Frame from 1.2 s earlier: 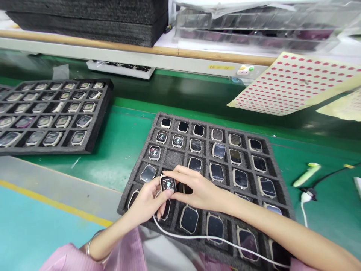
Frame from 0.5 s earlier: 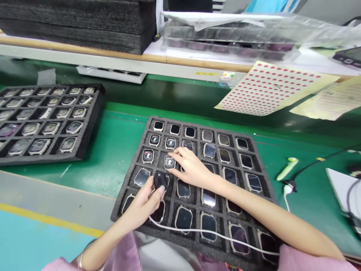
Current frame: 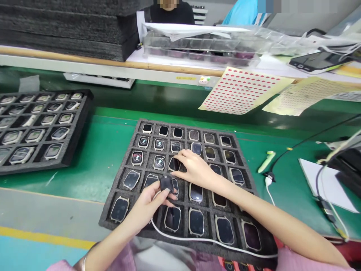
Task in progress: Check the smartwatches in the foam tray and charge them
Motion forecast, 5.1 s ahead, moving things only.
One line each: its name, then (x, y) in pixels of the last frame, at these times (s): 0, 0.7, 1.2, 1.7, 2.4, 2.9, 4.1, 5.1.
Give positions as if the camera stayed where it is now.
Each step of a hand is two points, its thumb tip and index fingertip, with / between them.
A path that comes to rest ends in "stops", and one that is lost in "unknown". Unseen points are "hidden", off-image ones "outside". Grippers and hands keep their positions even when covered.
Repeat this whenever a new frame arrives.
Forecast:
black charging dock with white cable: (166, 184) (163, 189) (164, 191) (163, 190) hidden hidden hidden hidden
silver smartwatch body: (175, 163) (165, 186) (167, 188) (170, 186) (166, 191) (170, 188) (178, 162) (178, 162)
silver smartwatch body: (195, 167) (195, 167) (195, 167) (195, 167) (195, 167) (195, 167) (183, 194) (180, 190)
left hand: (172, 188)/(175, 185) (170, 190)/(170, 187) (172, 191)/(170, 191) (176, 198)/(174, 187) (171, 194)/(171, 195) unknown
right hand: (173, 172)/(174, 160) (165, 197)/(159, 179) (168, 198)/(160, 184) (174, 194)/(165, 179) (169, 201)/(162, 187) (173, 198)/(165, 180) (185, 203)/(177, 187) (200, 225)/(195, 180)

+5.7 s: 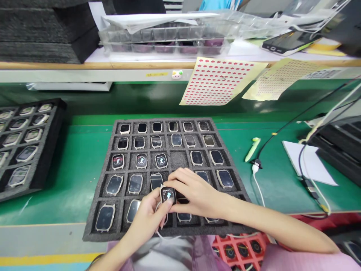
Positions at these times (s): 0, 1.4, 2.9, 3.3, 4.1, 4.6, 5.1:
black charging dock with white cable: hidden hidden (182, 197) (186, 204) hidden hidden hidden
silver smartwatch body: (168, 196) (180, 161) stops
silver smartwatch body: (196, 158) (184, 194) (197, 160) stops
silver smartwatch body: (217, 157) (217, 157) hidden (220, 162) (185, 201) (184, 205) (185, 216)
left hand: (175, 196)/(172, 195) (194, 207)/(191, 189) (197, 213)/(189, 198) (198, 218)/(189, 202) (192, 202)/(190, 203) (190, 209)/(191, 204) (192, 219)/(196, 217)
right hand: (169, 206)/(165, 186) (188, 205)/(175, 187) (203, 166)/(197, 150) (219, 169)/(216, 157) (183, 216)/(178, 190) (186, 225)/(178, 194) (193, 218)/(179, 201)

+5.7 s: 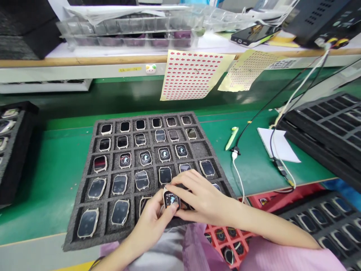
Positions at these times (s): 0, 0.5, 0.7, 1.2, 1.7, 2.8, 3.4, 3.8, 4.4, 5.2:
black charging dock with white cable: hidden (172, 196) (170, 198) (176, 201) hidden (171, 201) (162, 196) (163, 197) hidden hidden
silver smartwatch body: (171, 199) (200, 152) stops
silver smartwatch body: (207, 168) (207, 168) (209, 172) (186, 199) (172, 198) (181, 204) (199, 179) (207, 168) stops
silver smartwatch body: (185, 169) (185, 169) (185, 169) (185, 169) (185, 169) (185, 169) (186, 173) (175, 193) (161, 200) (163, 205)
left hand: (176, 203)/(178, 193) (182, 210)/(179, 198) (180, 210)/(175, 199) (190, 221)/(182, 198) (182, 202)/(179, 201) (184, 216)/(182, 197) (171, 208)/(170, 195) (173, 216)/(172, 194) (167, 203)/(171, 197) (169, 208)/(173, 200)
right hand: (175, 208)/(165, 188) (205, 159)/(200, 148) (211, 181)/(207, 168) (193, 209)/(187, 187) (173, 213)/(170, 191) (186, 215)/(180, 189) (190, 182)/(185, 168) (175, 204)/(166, 179) (160, 218)/(155, 189) (164, 225)/(155, 192)

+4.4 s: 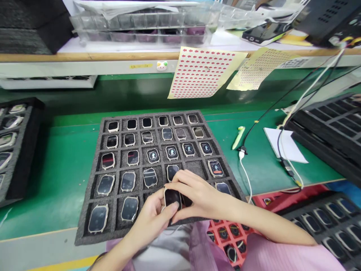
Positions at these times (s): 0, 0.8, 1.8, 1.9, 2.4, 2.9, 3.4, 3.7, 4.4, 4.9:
black charging dock with white cable: hidden hidden (172, 201) (172, 198) (158, 192) hidden hidden hidden hidden (138, 193)
silver smartwatch body: (172, 198) (175, 203) (181, 202) (193, 184) (193, 175) (192, 168) stops
silver smartwatch body: (173, 172) (173, 172) (173, 172) (173, 172) (172, 174) (157, 194) (155, 196) (155, 196) (160, 199) (171, 172)
left hand: (179, 201)/(181, 196) (181, 206)/(184, 198) (187, 213)/(183, 195) (183, 214)/(179, 194) (166, 203)/(166, 194) (167, 206)/(165, 186) (162, 196)/(164, 185) (161, 197)/(164, 184) (166, 214)/(166, 189) (144, 212)/(147, 190)
right hand: (172, 216)/(165, 187) (177, 223)/(167, 190) (185, 212)/(177, 186) (191, 196)/(186, 172) (176, 181)/(172, 169) (161, 199)/(153, 188) (157, 204)/(151, 189) (158, 208)/(151, 190) (164, 208)/(154, 190) (166, 180)/(160, 170)

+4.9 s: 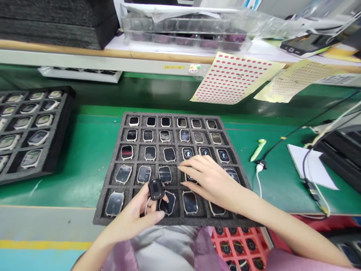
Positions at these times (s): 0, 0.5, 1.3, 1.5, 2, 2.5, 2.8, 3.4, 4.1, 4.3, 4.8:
black charging dock with white cable: (156, 189) (153, 186) hidden hidden hidden hidden (148, 188) (129, 185) hidden hidden hidden
silver smartwatch body: (165, 174) (165, 177) (151, 190) (152, 190) (154, 192) (154, 192) (164, 181) hidden hidden hidden hidden
silver smartwatch body: (144, 174) (144, 174) (144, 174) (144, 174) (144, 174) (144, 174) (144, 174) (144, 172) (134, 185) (136, 186) (136, 189)
left hand: (161, 208)/(164, 187) (161, 202)/(163, 186) (156, 191)/(160, 181) (156, 192)/(160, 182) (158, 192)/(162, 182) (160, 193)/(163, 183) (155, 201)/(157, 187) (138, 191)/(137, 187) (136, 186)/(138, 179) (138, 188)/(140, 181) (136, 190)/(139, 184)
right hand: (183, 181)/(177, 171) (165, 184)/(158, 169) (153, 198)/(144, 182) (154, 200)/(146, 182) (155, 201)/(148, 185) (157, 200)/(150, 187) (164, 190)/(159, 173) (142, 178)/(143, 167) (132, 194)/(124, 181) (134, 196)/(126, 182) (130, 201)/(125, 182)

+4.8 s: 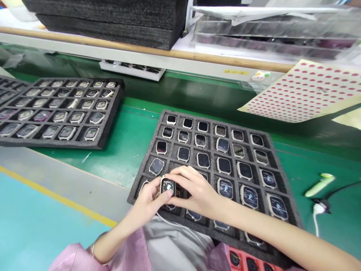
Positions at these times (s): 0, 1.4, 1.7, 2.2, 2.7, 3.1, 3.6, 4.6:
black charging dock with white cable: hidden (164, 186) (147, 182) (151, 179) (148, 180) (146, 180) hidden hidden
silver smartwatch body: (168, 187) (173, 186) (178, 172) (179, 172) (179, 172) (180, 171) (180, 171) hidden
silver smartwatch body: (157, 166) (157, 166) (157, 166) (157, 166) (155, 164) (159, 153) (151, 188) (148, 182)
left hand: (173, 189)/(174, 184) (176, 200)/(175, 184) (154, 186)/(156, 176) (157, 183)/(159, 174) (156, 185)/(156, 179) (156, 186)/(155, 179) (181, 174)/(174, 163) (156, 183)/(157, 178)
right hand: (167, 198)/(164, 178) (174, 192)/(171, 175) (177, 178)/(175, 164) (156, 169)/(162, 164) (155, 171)/(156, 163) (156, 162)/(154, 152) (153, 197)/(148, 182) (154, 187)/(144, 177)

